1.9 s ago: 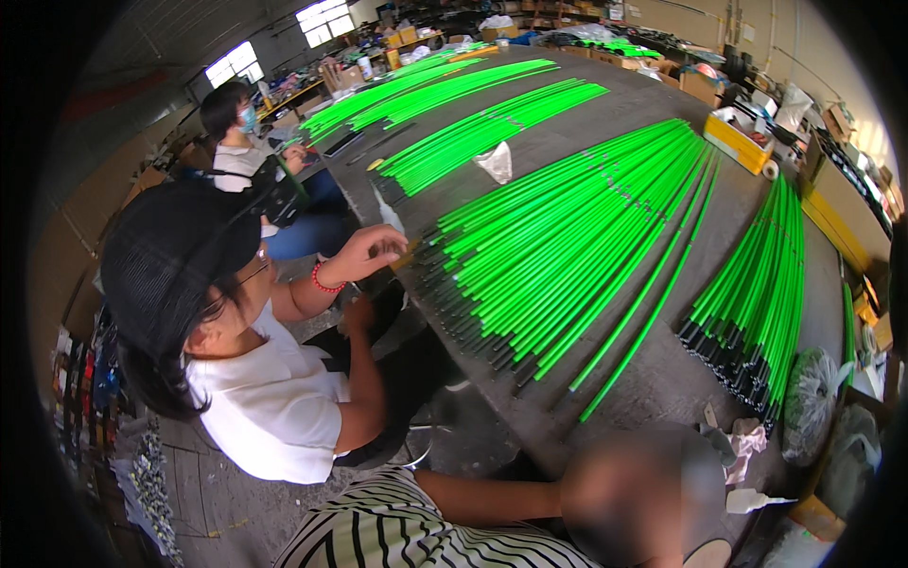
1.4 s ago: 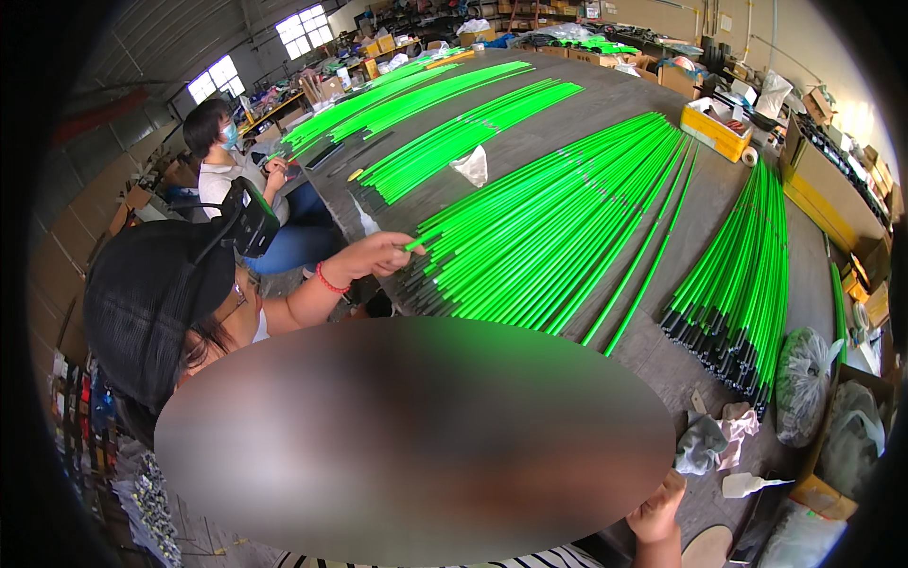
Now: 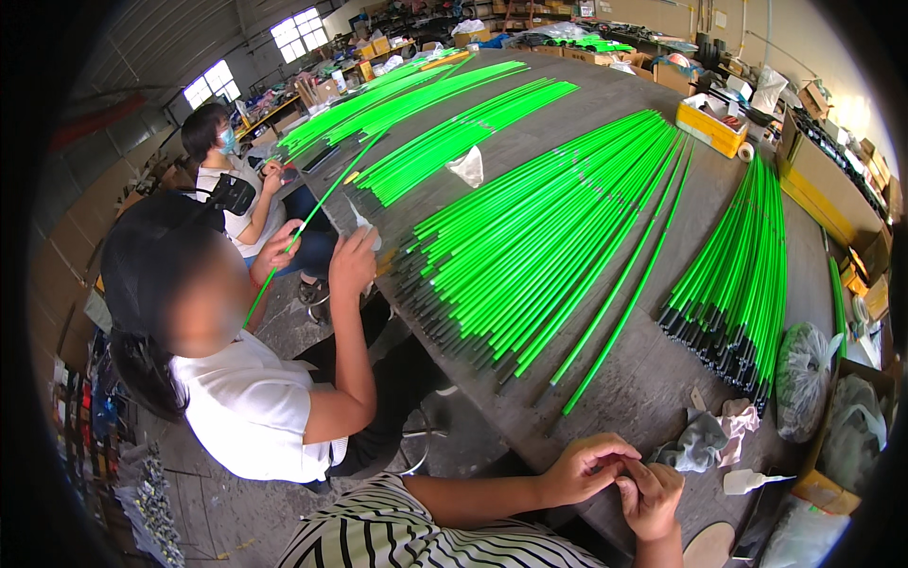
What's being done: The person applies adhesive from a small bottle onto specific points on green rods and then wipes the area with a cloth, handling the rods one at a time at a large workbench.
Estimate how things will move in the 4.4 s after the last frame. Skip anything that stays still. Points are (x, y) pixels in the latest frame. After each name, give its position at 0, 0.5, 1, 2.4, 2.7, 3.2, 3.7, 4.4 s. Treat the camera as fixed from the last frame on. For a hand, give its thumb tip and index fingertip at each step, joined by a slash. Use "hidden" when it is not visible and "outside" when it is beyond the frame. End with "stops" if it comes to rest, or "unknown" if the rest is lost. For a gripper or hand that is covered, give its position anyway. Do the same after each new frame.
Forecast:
green rod with black tip: (333, 187) (333, 176) (337, 179) (368, 196) stops
small white glue bottle: (366, 230) (344, 227) (313, 272) (280, 292) stops
right hand: (613, 479)/(628, 460) (612, 479)/(625, 462) (615, 480)/(627, 463) (624, 475)/(637, 464) (627, 476)/(639, 471) stops

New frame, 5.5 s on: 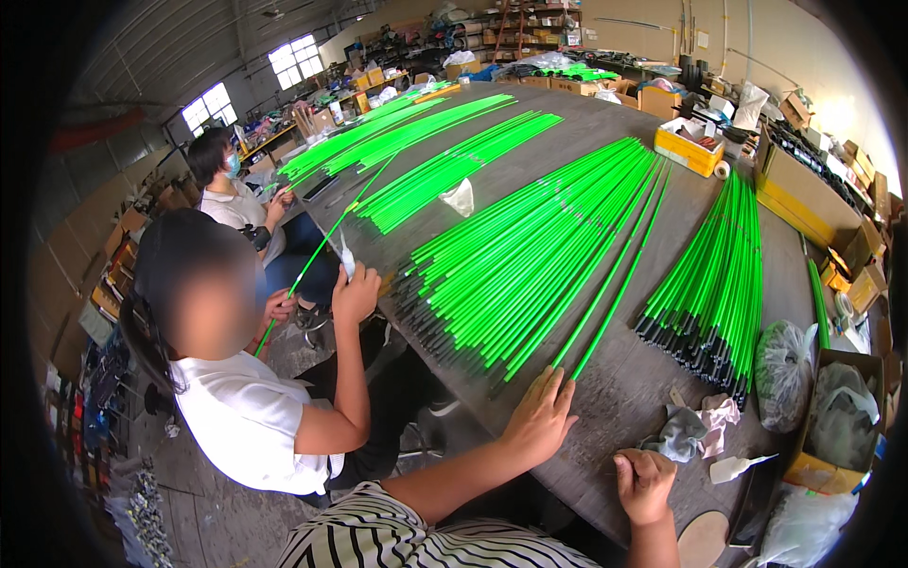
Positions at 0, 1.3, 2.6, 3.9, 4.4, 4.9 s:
green rod with black tip: (355, 203) (349, 196) (331, 231) (337, 228) (332, 233) (331, 224)
small wiping cloth: hidden (294, 332) (311, 315) (286, 304) (291, 304) (298, 312)
left hand: (574, 416)/(570, 382) (564, 416)/(564, 394) stops
right hand: (616, 456)/(626, 458) (617, 456)/(623, 459) (639, 457)/(645, 445) (629, 457)/(631, 454) (628, 463)/(636, 450) (626, 452)/(627, 453)

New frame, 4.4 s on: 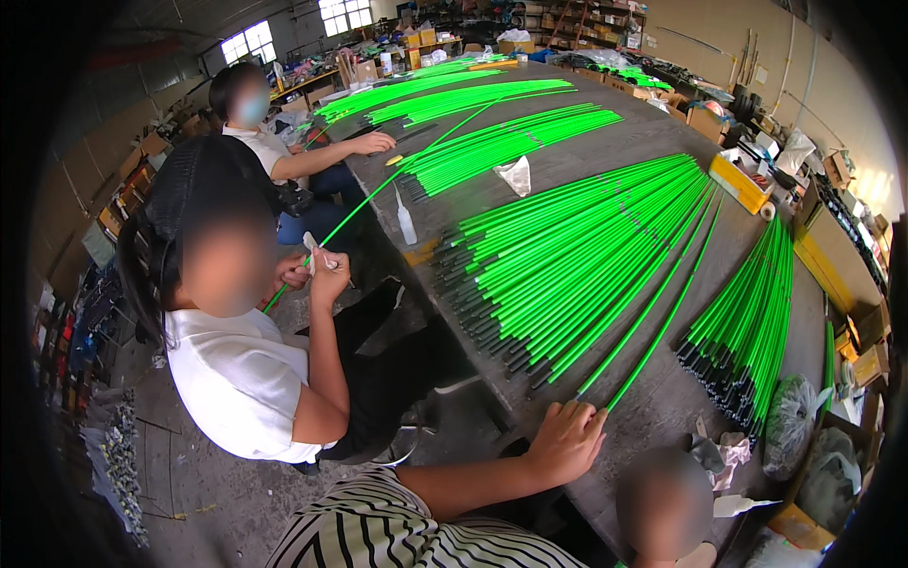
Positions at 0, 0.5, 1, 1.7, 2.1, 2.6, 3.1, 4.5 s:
green rod with black tip: (383, 185) (383, 174) (383, 167) (379, 167) (356, 111) (406, 138) (497, 133) hidden
small wiping cloth: (318, 256) (328, 268) (336, 279) (309, 266) (314, 222) hidden hidden hidden
right hand: (645, 484)/(654, 472) (652, 474)/(653, 476) (652, 481)/(654, 477) (646, 489)/(655, 478) (647, 481)/(653, 482) (643, 490)/(654, 478) (640, 497)/(654, 483) (637, 490)/(643, 491)

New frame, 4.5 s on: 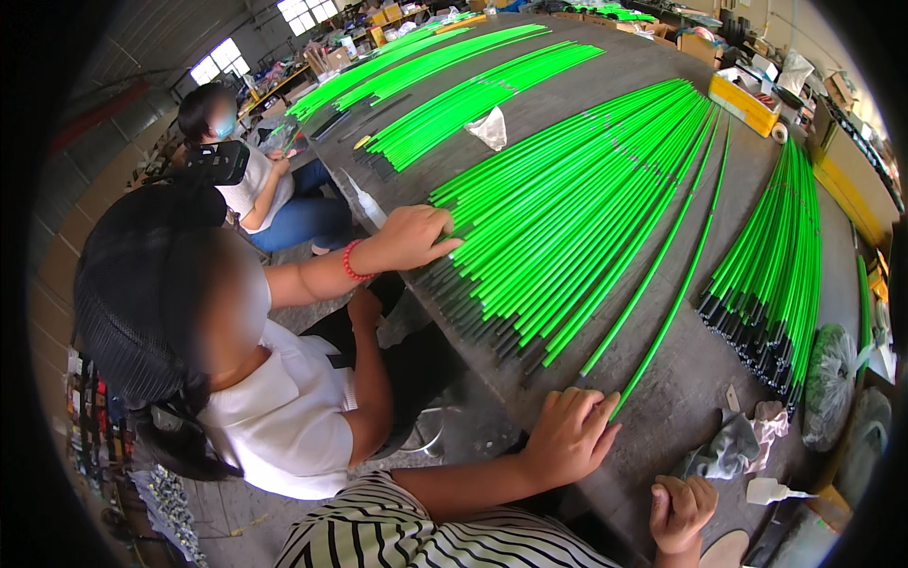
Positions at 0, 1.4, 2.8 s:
green rod with black tip: hidden (486, 130) (315, 177)
left hand: (614, 427)/(618, 395) (610, 409)/(614, 385) (621, 426)/(624, 392)
right hand: (655, 486)/(664, 485) (658, 467)/(666, 474) (659, 474)/(667, 478)

